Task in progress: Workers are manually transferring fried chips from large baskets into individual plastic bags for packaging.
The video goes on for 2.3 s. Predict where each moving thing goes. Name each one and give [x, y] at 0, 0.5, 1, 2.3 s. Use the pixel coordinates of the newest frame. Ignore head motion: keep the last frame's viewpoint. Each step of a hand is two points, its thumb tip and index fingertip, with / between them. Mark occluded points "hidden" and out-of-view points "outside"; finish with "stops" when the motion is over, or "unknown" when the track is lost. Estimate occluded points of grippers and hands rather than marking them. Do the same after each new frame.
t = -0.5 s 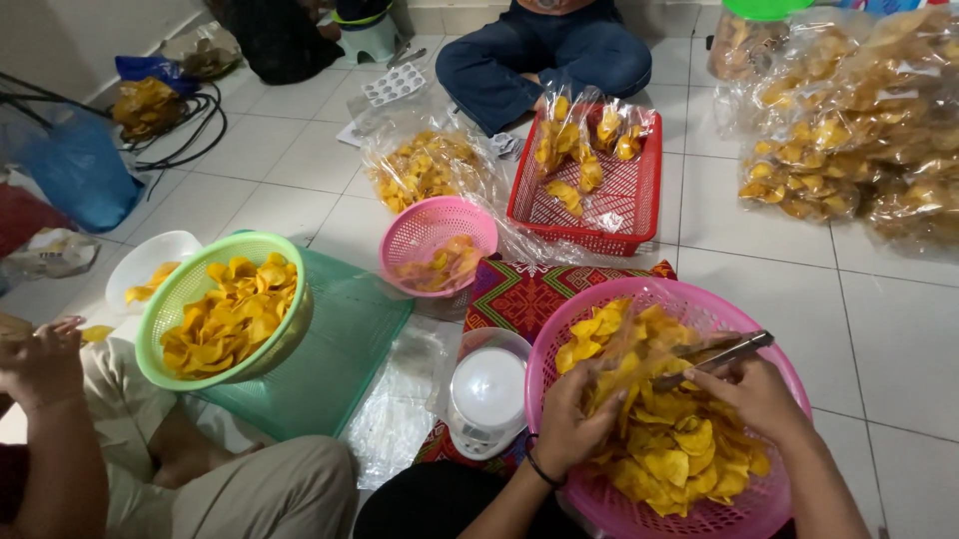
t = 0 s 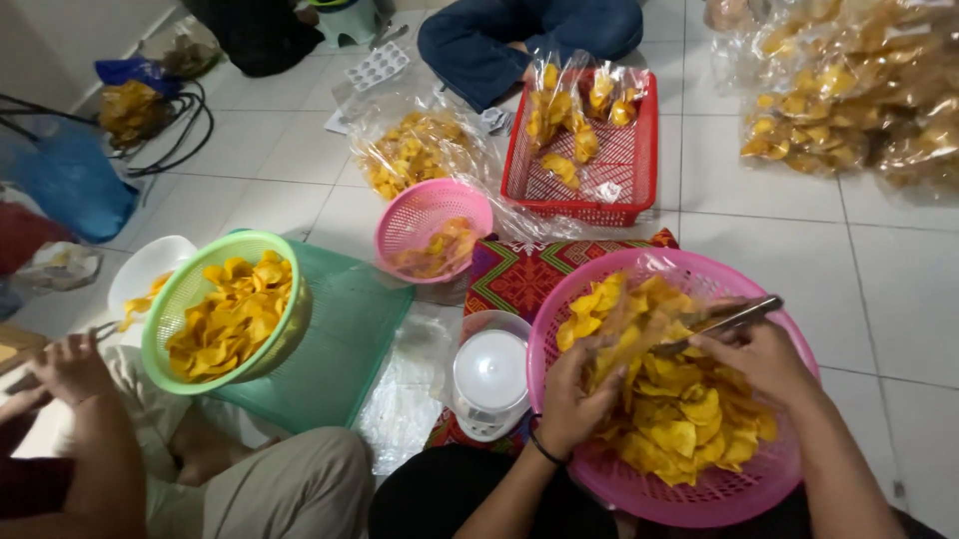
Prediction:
metal tongs: [725, 320] [805, 296] [747, 316] [801, 301]
right hand: [706, 349]/[711, 318] [771, 306]/[778, 286] [705, 331]/[709, 302] [760, 305]/[770, 289]

